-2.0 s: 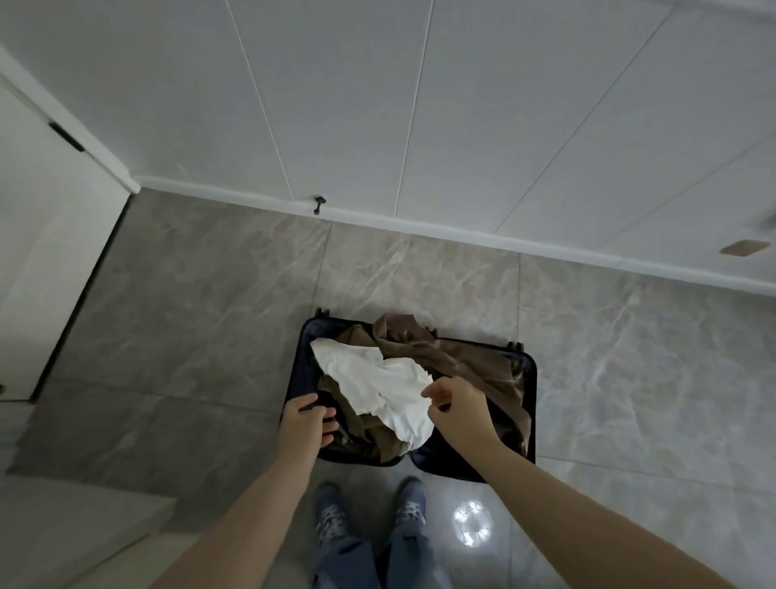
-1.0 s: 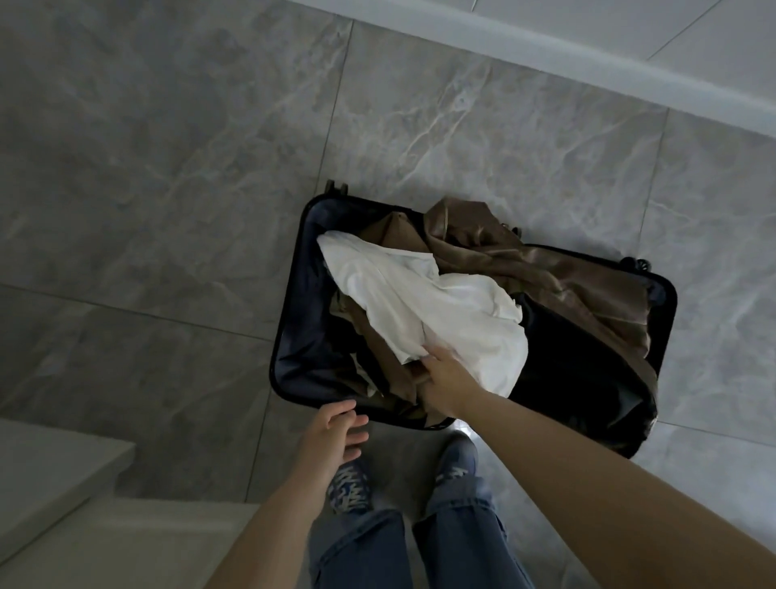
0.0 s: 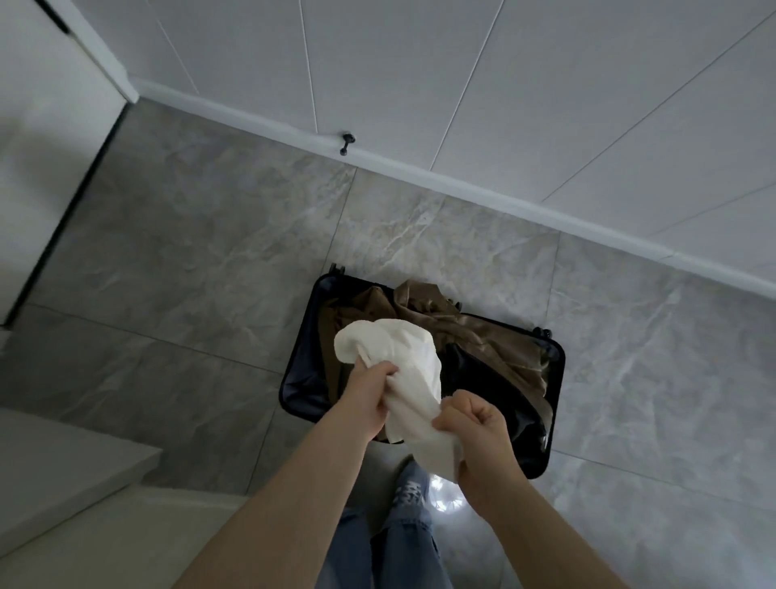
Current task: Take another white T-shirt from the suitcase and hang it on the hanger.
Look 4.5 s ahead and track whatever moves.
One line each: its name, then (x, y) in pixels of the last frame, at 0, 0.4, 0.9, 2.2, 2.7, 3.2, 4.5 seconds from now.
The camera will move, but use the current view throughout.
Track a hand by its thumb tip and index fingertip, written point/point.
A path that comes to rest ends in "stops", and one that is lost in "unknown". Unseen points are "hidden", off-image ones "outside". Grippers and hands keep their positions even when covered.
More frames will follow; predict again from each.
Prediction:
white T-shirt with bear print: (406, 376) (450, 373) (620, 412) hidden hidden hidden hidden
left hand: (400, 367)/(391, 346) (467, 378)/(467, 347) (655, 429)/(672, 392) unknown
right hand: (426, 425)/(471, 432) (480, 370)/(499, 346) outside unknown

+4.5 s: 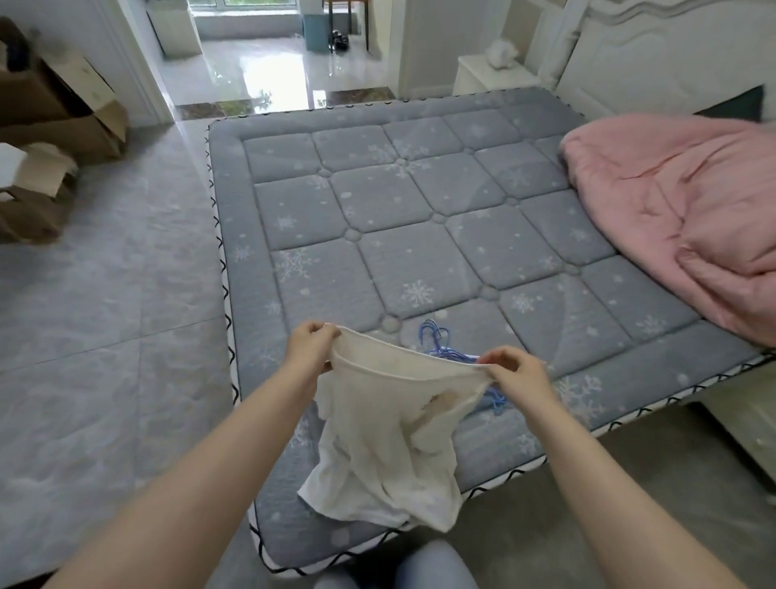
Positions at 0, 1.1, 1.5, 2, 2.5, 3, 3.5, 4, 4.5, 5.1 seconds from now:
white T-shirt with bear print: (388, 425) (422, 388) (424, 388) (421, 394) (415, 402) (391, 407) (360, 403) (356, 385) (339, 353) (351, 326)
purple wire hanger: (446, 353) (446, 353) (443, 358) (445, 352) (446, 344) (431, 306) (426, 261) (373, 265) (372, 216) (418, 180)
left hand: (335, 331)/(337, 330) (414, 343)/(424, 339) (418, 346)/(425, 342) (403, 347)/(410, 345) (381, 342)/(389, 342) (331, 309)/(336, 312) (270, 279)/(275, 271) (314, 240)/(324, 256) (325, 196)/(305, 212) (366, 158)/(350, 178)
right hand: (487, 372)/(479, 365) (465, 356)/(454, 344) (459, 355)/(453, 347) (453, 346)/(454, 347) (442, 339)/(441, 341) (425, 298)/(428, 306) (412, 241)/(408, 256) (355, 236)/(348, 253) (404, 186)/(409, 184) (386, 286)/(413, 282)

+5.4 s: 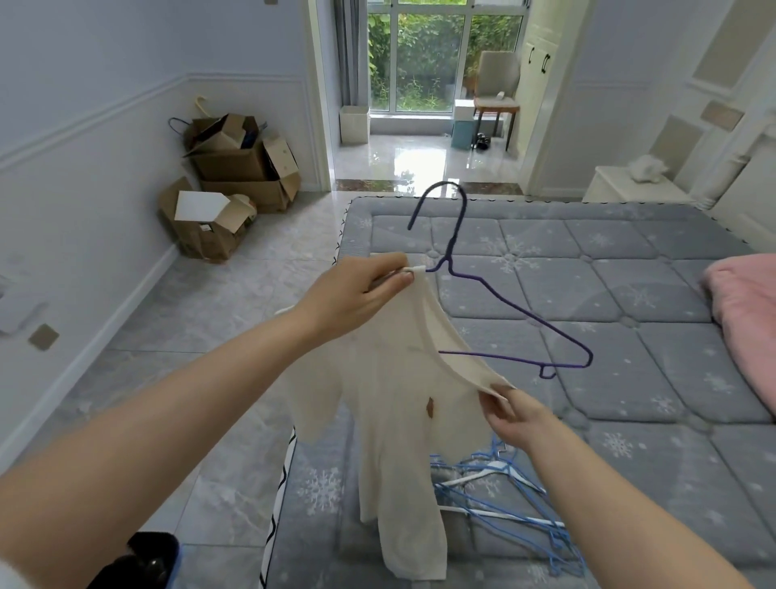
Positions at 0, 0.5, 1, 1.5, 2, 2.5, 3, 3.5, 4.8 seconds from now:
white T-shirt with bear print: (390, 407) (410, 413) (402, 429) (408, 413) (401, 438) (375, 425) (305, 407) (304, 400) hidden
purple wire hanger: (451, 295) (421, 298) (438, 327) (400, 294) (437, 329) (388, 286) (325, 247) (293, 237) hidden
left hand: (407, 272)/(383, 289) (382, 284)/(364, 292) (399, 309)/(379, 313) (357, 278)/(344, 290) (403, 317)/(379, 327) (337, 283)/(322, 300) (207, 259)/(187, 281) (168, 262)/(159, 289) unknown
right hand: (488, 388)/(488, 387) (528, 349)/(524, 349) (484, 326)/(457, 316) (536, 295)/(542, 322) (462, 288)/(444, 296) (437, 288)/(445, 295) (395, 254)/(396, 266) (410, 255)/(408, 265) unknown

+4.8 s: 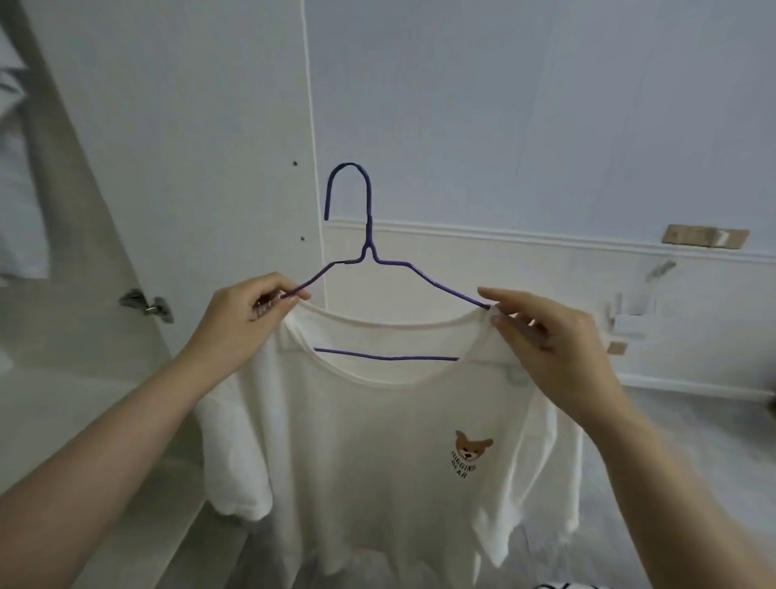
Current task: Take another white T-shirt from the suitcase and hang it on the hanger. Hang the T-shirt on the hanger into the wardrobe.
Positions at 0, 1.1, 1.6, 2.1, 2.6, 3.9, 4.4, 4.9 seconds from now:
white T-shirt with bear print: (388, 455) (109, 273) outside outside outside outside outside outside
purple wire hanger: (371, 285) outside outside outside outside outside hidden hidden
left hand: (298, 300)/(307, 301) outside outside outside outside outside (8, 318)/(17, 295) (144, 346)/(159, 342)
right hand: (500, 320)/(483, 294) (113, 128)/(109, 144) outside outside outside outside (75, 331)/(69, 332) (192, 362)/(177, 348)

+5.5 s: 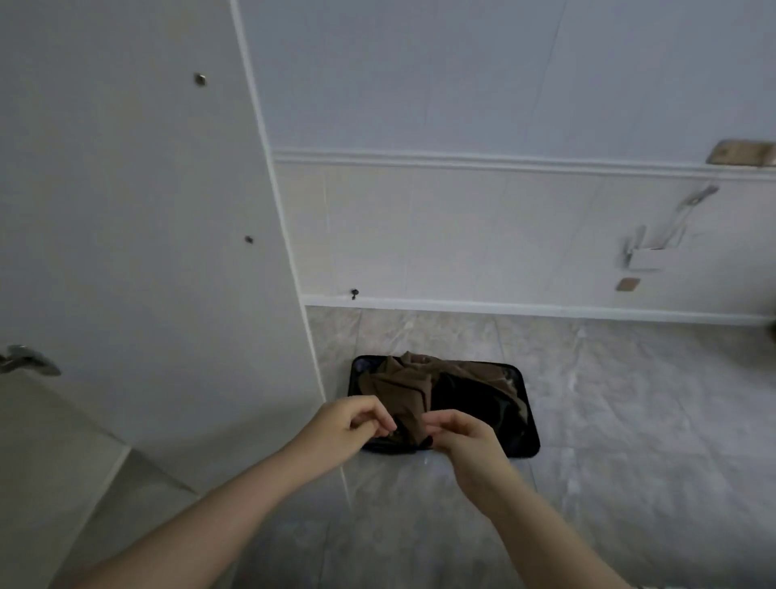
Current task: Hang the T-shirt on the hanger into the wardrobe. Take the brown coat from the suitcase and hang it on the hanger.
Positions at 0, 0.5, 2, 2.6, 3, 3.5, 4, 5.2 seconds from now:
brown coat: (394, 391) (394, 391) (394, 391) (394, 391) (394, 391) (388, 382) (392, 355) (485, 268)
left hand: (368, 424)/(389, 431) (451, 393)/(466, 400) (400, 316)/(408, 313) (387, 372)/(390, 367) (384, 407)/(386, 401) (381, 398)/(377, 402) (382, 345)/(383, 360) (463, 226)/(462, 226)
right hand: (434, 442)/(420, 426) (531, 404)/(522, 391) (459, 308)/(451, 308) (420, 374)/(418, 375) (406, 388)/(403, 388) (397, 378)/(395, 380) (412, 333)/(410, 331) (501, 212)/(510, 232)

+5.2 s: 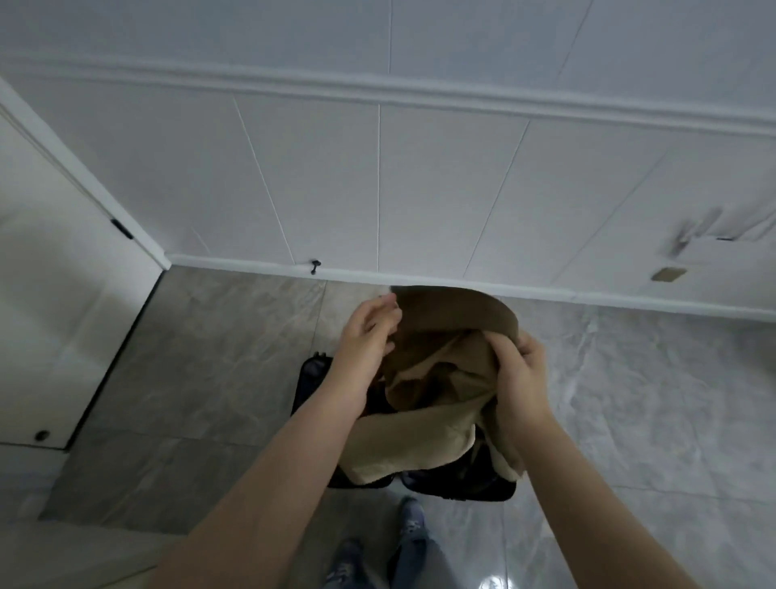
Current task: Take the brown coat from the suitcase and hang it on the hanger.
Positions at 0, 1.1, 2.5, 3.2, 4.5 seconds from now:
brown coat: (436, 383) outside outside outside outside
left hand: (399, 311)/(401, 299) outside unknown

